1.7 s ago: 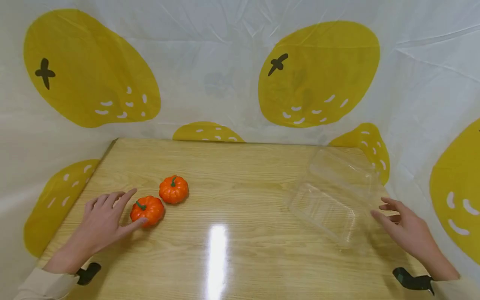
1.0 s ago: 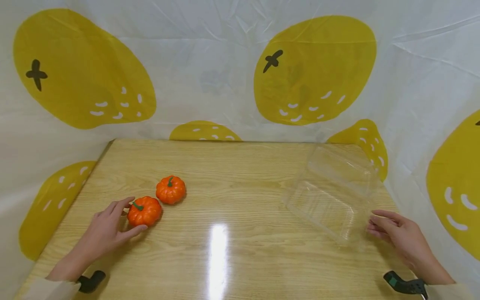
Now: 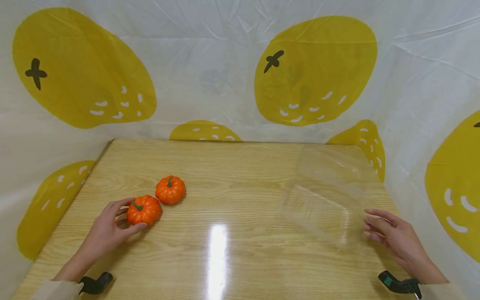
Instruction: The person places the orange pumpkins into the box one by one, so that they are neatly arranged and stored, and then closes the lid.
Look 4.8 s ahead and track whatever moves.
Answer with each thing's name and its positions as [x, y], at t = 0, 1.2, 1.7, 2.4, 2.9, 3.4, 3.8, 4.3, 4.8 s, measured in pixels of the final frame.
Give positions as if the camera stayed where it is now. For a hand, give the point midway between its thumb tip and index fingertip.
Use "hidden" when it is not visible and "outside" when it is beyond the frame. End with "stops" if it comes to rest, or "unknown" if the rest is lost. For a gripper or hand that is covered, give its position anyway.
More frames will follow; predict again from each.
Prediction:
small orange pumpkin: [144, 212] [143, 197] [151, 194] [167, 192] [184, 189] [200, 192] [210, 197] [217, 197] [229, 198]
clear plastic hinged box: [328, 193] [290, 198] [273, 197] [255, 199] [247, 198] [242, 198] stops
left hand: [144, 213] [143, 200] [152, 196] [167, 194] [183, 192] [201, 195] [210, 199] [220, 199] [230, 200]
right hand: [373, 215] [337, 204] [319, 201] [300, 198] [292, 199] [286, 198] stops

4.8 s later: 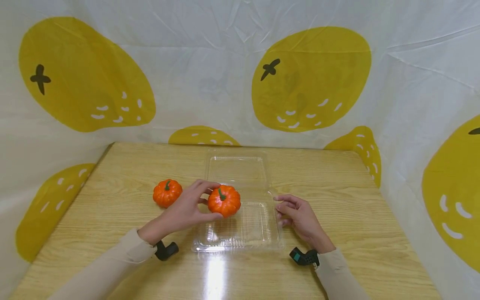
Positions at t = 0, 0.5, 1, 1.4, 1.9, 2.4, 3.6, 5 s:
small orange pumpkin: [224, 201] [231, 205] [239, 211] [245, 216] [247, 221] [246, 224] [254, 221] [254, 221]
left hand: [226, 203] [234, 207] [242, 213] [248, 217] [251, 223] [252, 226] [256, 219] [219, 196]

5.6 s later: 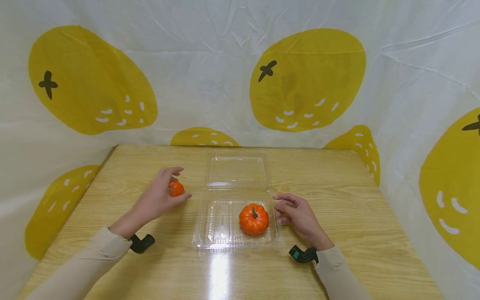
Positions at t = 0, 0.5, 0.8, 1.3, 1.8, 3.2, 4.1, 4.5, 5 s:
left hand: [190, 183] [170, 184] [165, 187] [167, 191] [169, 193] [171, 192] [174, 189] [177, 189] [182, 189]

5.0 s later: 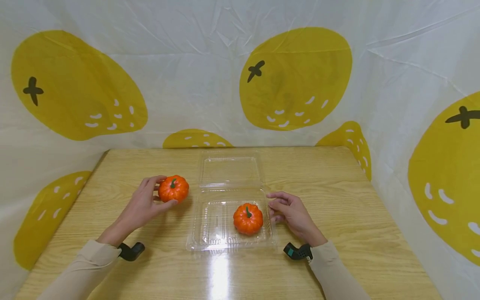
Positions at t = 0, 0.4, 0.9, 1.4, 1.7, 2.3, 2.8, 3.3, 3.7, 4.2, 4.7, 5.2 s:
small orange pumpkin: [173, 189] [177, 187] [183, 187] [190, 189] [193, 192] [202, 195] [207, 199] [211, 202] [215, 204] [217, 209] [219, 212] [221, 213]
left hand: [175, 191] [178, 189] [183, 189] [191, 192] [194, 193] [203, 196] [209, 200] [213, 203] [218, 205] [221, 209] [224, 212] [225, 213]

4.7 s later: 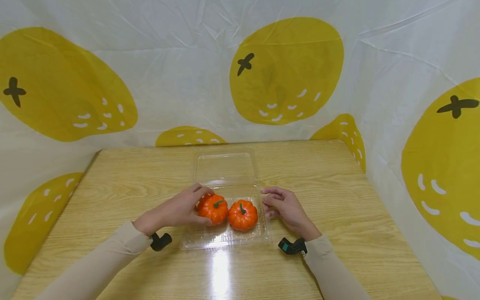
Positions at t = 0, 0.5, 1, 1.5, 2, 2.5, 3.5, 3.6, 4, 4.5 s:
left hand: [218, 210] [218, 211] [217, 209] [215, 208] [212, 201] [203, 186] [189, 165] [189, 165] [190, 162] [193, 162]

